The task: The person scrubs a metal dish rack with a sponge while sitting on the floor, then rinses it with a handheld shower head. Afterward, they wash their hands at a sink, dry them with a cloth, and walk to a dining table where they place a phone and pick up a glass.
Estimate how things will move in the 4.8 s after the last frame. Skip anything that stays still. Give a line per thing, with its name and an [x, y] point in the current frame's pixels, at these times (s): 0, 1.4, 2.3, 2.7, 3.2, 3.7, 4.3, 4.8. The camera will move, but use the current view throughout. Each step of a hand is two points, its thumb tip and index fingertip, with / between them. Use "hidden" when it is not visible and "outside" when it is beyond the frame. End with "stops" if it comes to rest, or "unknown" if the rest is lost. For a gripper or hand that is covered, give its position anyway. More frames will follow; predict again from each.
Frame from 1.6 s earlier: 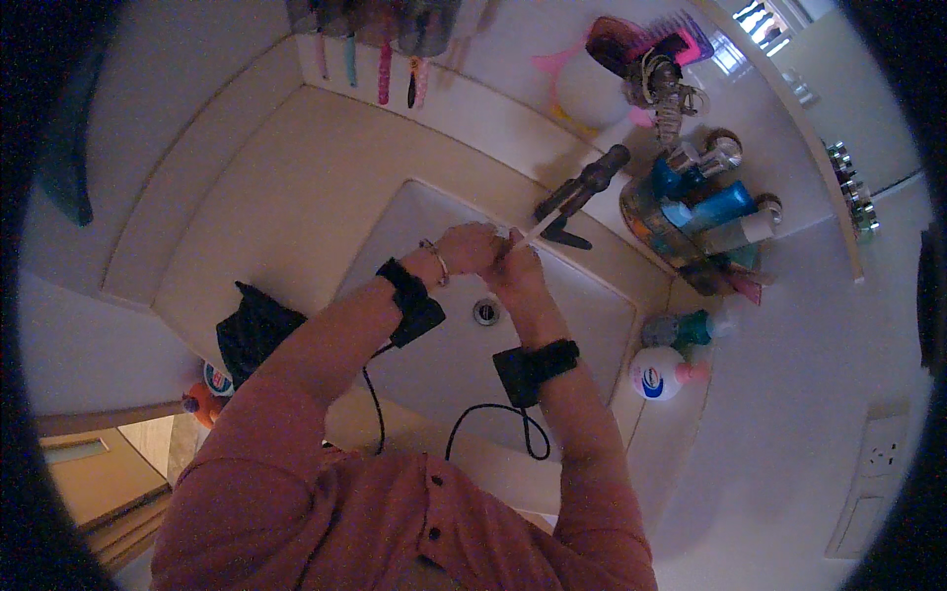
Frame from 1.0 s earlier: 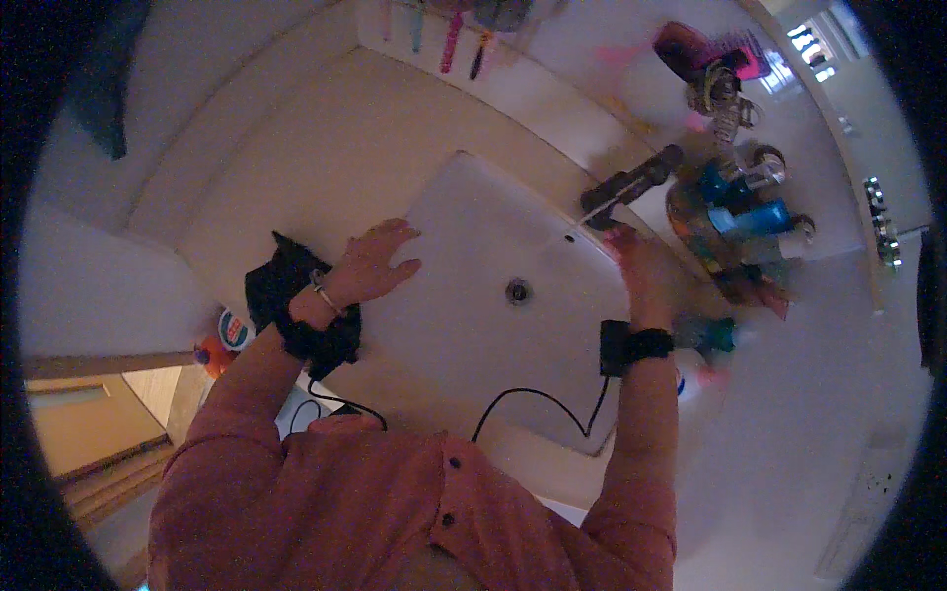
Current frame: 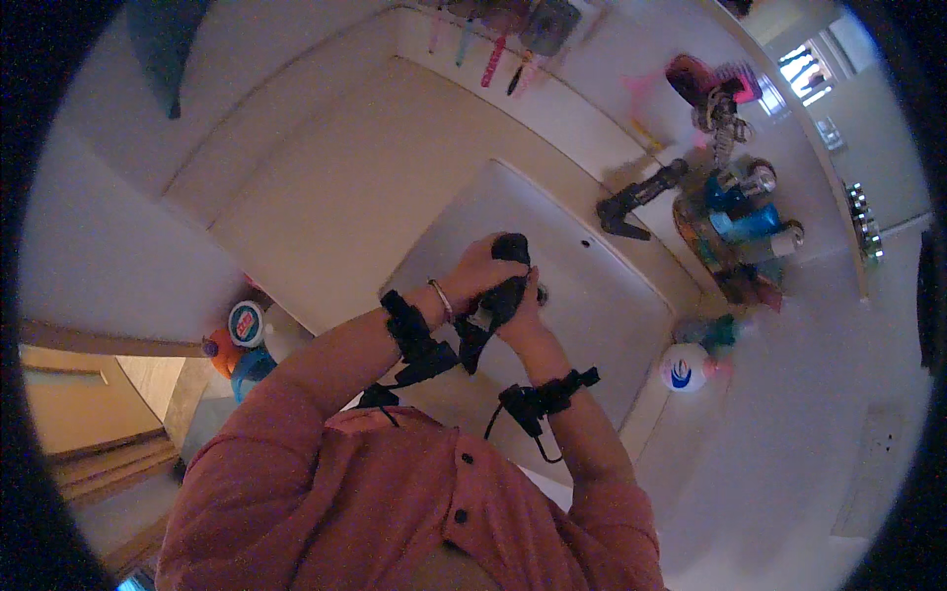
black cloth: [496, 300] [447, 261] [556, 290] [529, 284] [499, 290] [297, 263] [400, 319] [618, 445]
left hand: [526, 271]/[522, 255] [485, 306]/[497, 279] [543, 270]/[553, 266] [538, 286]/[531, 267] [508, 264]/[511, 258] [286, 265]/[275, 259] [353, 247]/[360, 233] [421, 340]/[427, 333]
right hand: [488, 283]/[482, 259] [461, 273]/[476, 245] [565, 248]/[547, 243] [497, 309]/[506, 278] [505, 321]/[527, 273] [317, 283]/[301, 260] [416, 346]/[408, 326] [629, 450]/[638, 437]

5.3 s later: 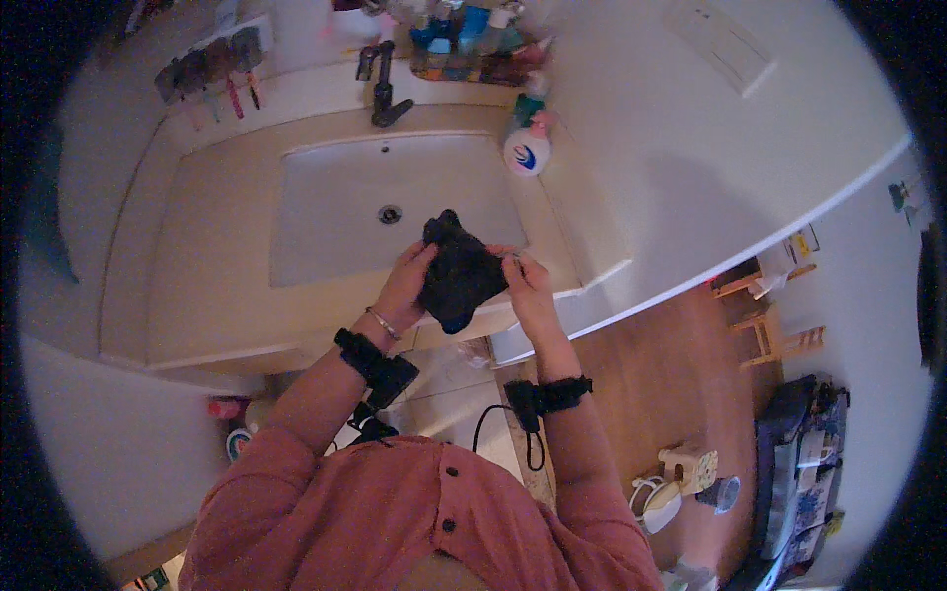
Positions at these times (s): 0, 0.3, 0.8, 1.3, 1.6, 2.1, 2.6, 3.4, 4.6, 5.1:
black cloth: [459, 272] [561, 280] [554, 309] [580, 306] [471, 296] [466, 265] [340, 263] [261, 274] stops
left hand: [435, 243]/[447, 240] [537, 308]/[537, 279] [556, 275]/[547, 266] [535, 305]/[551, 284] [506, 348]/[530, 326] [487, 297]/[493, 302] [320, 217]/[330, 233] [400, 273]/[395, 257] [753, 131]/[758, 107] [716, 76]/[715, 57]
right hand: [503, 259]/[492, 250] [508, 292]/[517, 269] [552, 328]/[568, 297] [571, 293]/[576, 294] [493, 310]/[504, 291] [469, 308]/[478, 275] [477, 334]/[471, 313] [611, 438]/[601, 439] [695, 341]/[688, 349] [689, 299]/[685, 308]

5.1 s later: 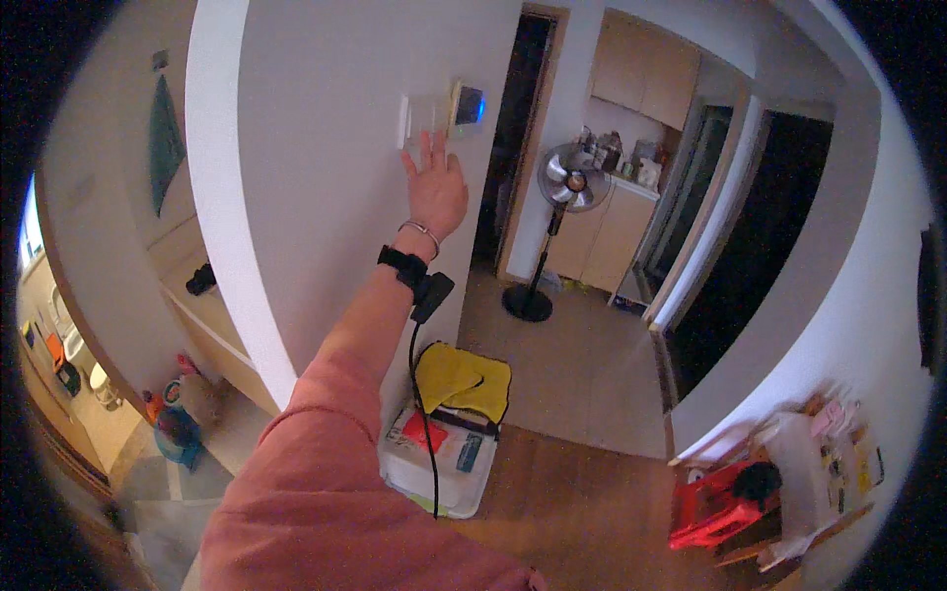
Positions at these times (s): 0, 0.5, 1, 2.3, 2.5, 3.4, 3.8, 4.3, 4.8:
left hand: [456, 182]/[449, 159] [448, 169]/[441, 146] [450, 168]/[441, 143] [764, 451]/[760, 445] [776, 466]/[768, 467] [798, 526]/[793, 525] [820, 506]/[817, 502] [830, 466]/[830, 443] [818, 475]/[818, 455]
right hand: [512, 530]/[507, 540] [538, 499]/[534, 513] [544, 497]/[541, 511] [687, 583]/[678, 590] [712, 587]/outside outside outside [818, 553]/[813, 559] [841, 508]/[848, 508]

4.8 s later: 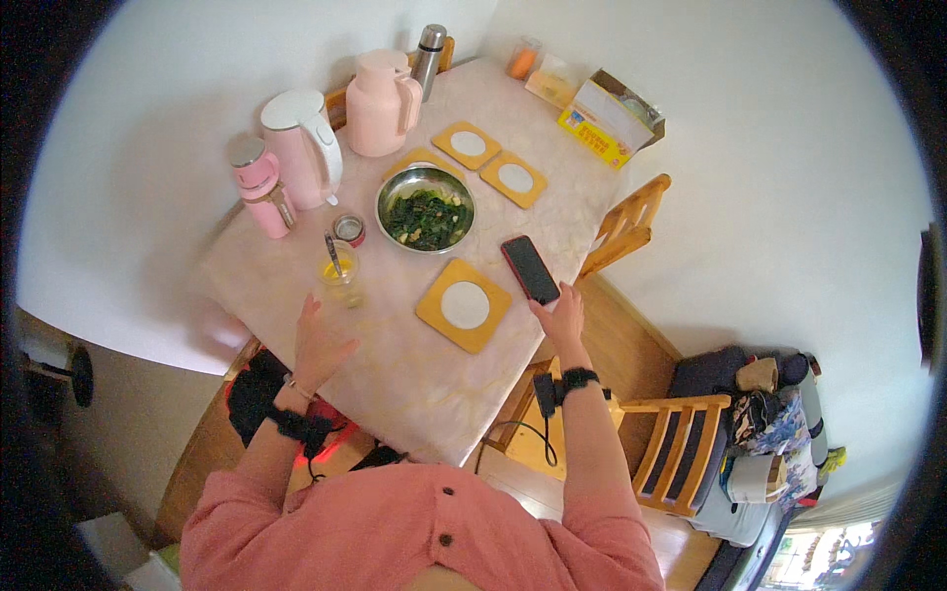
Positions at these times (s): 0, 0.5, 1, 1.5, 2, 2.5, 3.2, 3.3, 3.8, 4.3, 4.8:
drinking glass with lemon drink: [342, 276] [342, 276] [342, 276] [342, 276] [342, 276] [342, 276] [336, 269] [337, 272] [365, 296] [422, 344] [424, 361]
metal spoon: [333, 254] [333, 254] [333, 254] [333, 254] [333, 254] [333, 254] [331, 253] [332, 254] [365, 277] [414, 354] [415, 382]
left hand: [352, 341]/[315, 296] [334, 367]/[307, 328] [341, 373]/[318, 342] [342, 379]/[324, 347] [340, 377]/[324, 346] [344, 328]/[298, 283] [362, 292]/[315, 257] [361, 291]/[323, 258] [380, 322]/[356, 281] [422, 377]/[418, 320] [432, 374]/[418, 318]
right hand: [533, 305]/[563, 283] [515, 281]/[543, 259] [513, 279]/[542, 262] [513, 275]/[545, 265] [516, 281]/[553, 270] [522, 343]/[554, 322] [491, 370]/[519, 340] [491, 372]/[518, 342] [484, 349]/[494, 326] [447, 346]/[448, 313] [471, 410]/[456, 394]

